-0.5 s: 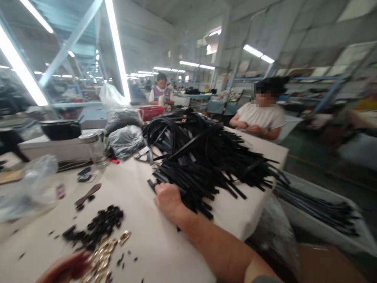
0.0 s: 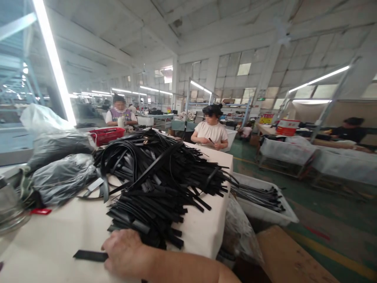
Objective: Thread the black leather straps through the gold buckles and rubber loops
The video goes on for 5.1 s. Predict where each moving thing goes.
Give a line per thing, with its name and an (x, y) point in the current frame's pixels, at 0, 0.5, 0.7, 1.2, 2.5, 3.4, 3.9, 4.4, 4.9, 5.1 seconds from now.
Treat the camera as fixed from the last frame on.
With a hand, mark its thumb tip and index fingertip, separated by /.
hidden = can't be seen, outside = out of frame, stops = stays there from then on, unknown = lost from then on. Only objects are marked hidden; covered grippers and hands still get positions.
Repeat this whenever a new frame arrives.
short black leather strap: (109, 258) (86, 278) outside outside outside outside outside outside outside outside
right hand: (104, 267)/(104, 256) (88, 278)/(82, 282) outside outside outside outside outside outside outside outside

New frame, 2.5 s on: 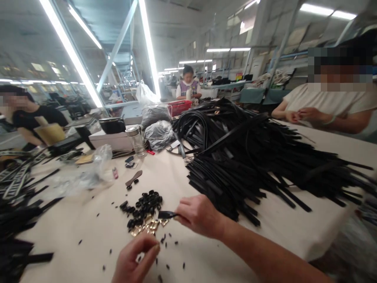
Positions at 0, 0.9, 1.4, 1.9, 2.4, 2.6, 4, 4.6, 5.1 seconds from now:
short black leather strap: (176, 215) (169, 233) (170, 227) (174, 221) (174, 218) (176, 214) (172, 226) (179, 209) (178, 214)
small black rubber loop: hidden hidden hidden (125, 207) (133, 204) (151, 218) (164, 226) hidden hidden
right hand: (174, 217)/(181, 218) (164, 241)/(163, 235) (168, 229)/(174, 234) (171, 224)/(176, 225) (171, 219)/(177, 220) (170, 215)/(175, 216) (165, 238)/(168, 229) (173, 210)/(173, 211) (171, 217)/(171, 217)

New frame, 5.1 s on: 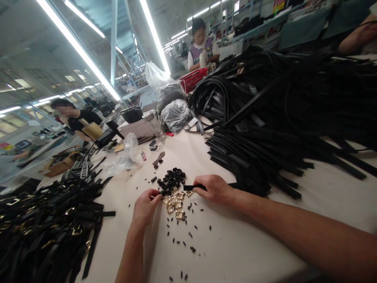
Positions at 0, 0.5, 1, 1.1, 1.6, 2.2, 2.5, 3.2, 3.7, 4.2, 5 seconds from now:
short black leather strap: (201, 187) (199, 188) (199, 188) (199, 188) (195, 189) (191, 196) (191, 202) (194, 193) (193, 199) (194, 199) (197, 200)
gold buckle: hidden hidden (173, 204) (173, 199) (177, 190) (181, 196) (185, 199) (186, 196) (181, 199) (188, 198) (190, 197)
left hand: (161, 195)/(160, 195) (172, 211)/(168, 208) (174, 207)/(171, 209) (174, 200)/(172, 202) (177, 193)/(174, 189) (180, 195)/(177, 194) (182, 202)/(179, 200) (184, 197)/(181, 194) (181, 199)/(179, 193) (188, 199)/(185, 194) (191, 201)/(189, 200)
right hand: (195, 190)/(196, 189) (194, 190)/(195, 190) (195, 191)/(194, 190) (194, 191)/(194, 190) (193, 191)/(194, 193) (193, 199)/(191, 201) (194, 204)/(191, 206) (191, 197)/(188, 200) (196, 206)/(191, 208) (192, 204)/(193, 209) (193, 204)/(200, 207)

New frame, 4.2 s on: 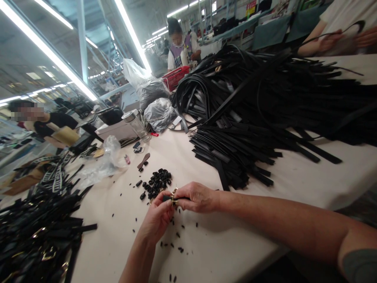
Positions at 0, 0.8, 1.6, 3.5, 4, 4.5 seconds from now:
short black leather strap: (180, 199) (183, 199) (175, 195) (179, 209) (179, 187) (167, 176)
gold buckle: (173, 198) (176, 197) (171, 196) (176, 210) (171, 203) (173, 195)
right hand: (177, 204)/(179, 209) (178, 204)/(186, 205) (182, 198)/(177, 200) (178, 208)/(188, 201) (176, 209)/(183, 202) (171, 200)/(170, 205)

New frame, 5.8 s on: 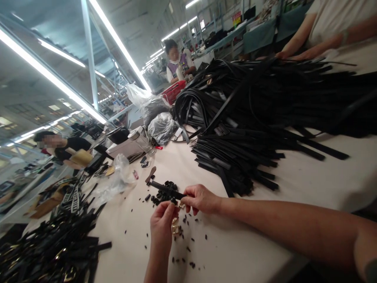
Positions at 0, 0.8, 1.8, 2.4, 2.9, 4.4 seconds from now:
short black leather strap: (169, 190) (171, 199) (173, 200) (168, 198) (167, 194) (167, 204)
left hand: (173, 204)/(173, 206) (178, 210)/(175, 203) (175, 208)/(173, 205) (176, 206)/(175, 203) (175, 207)/(175, 203) (173, 204)/(176, 201)
right hand: (181, 201)/(184, 204) (183, 208)/(186, 212) (181, 212)/(183, 215) (180, 208)/(182, 210) (176, 207)/(180, 209) (183, 209)/(184, 213)

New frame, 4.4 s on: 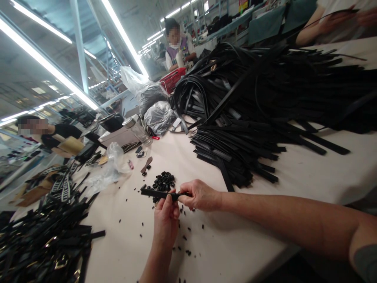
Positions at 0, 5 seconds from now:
right hand: (181, 200)/(181, 204) (206, 143)/(203, 137)

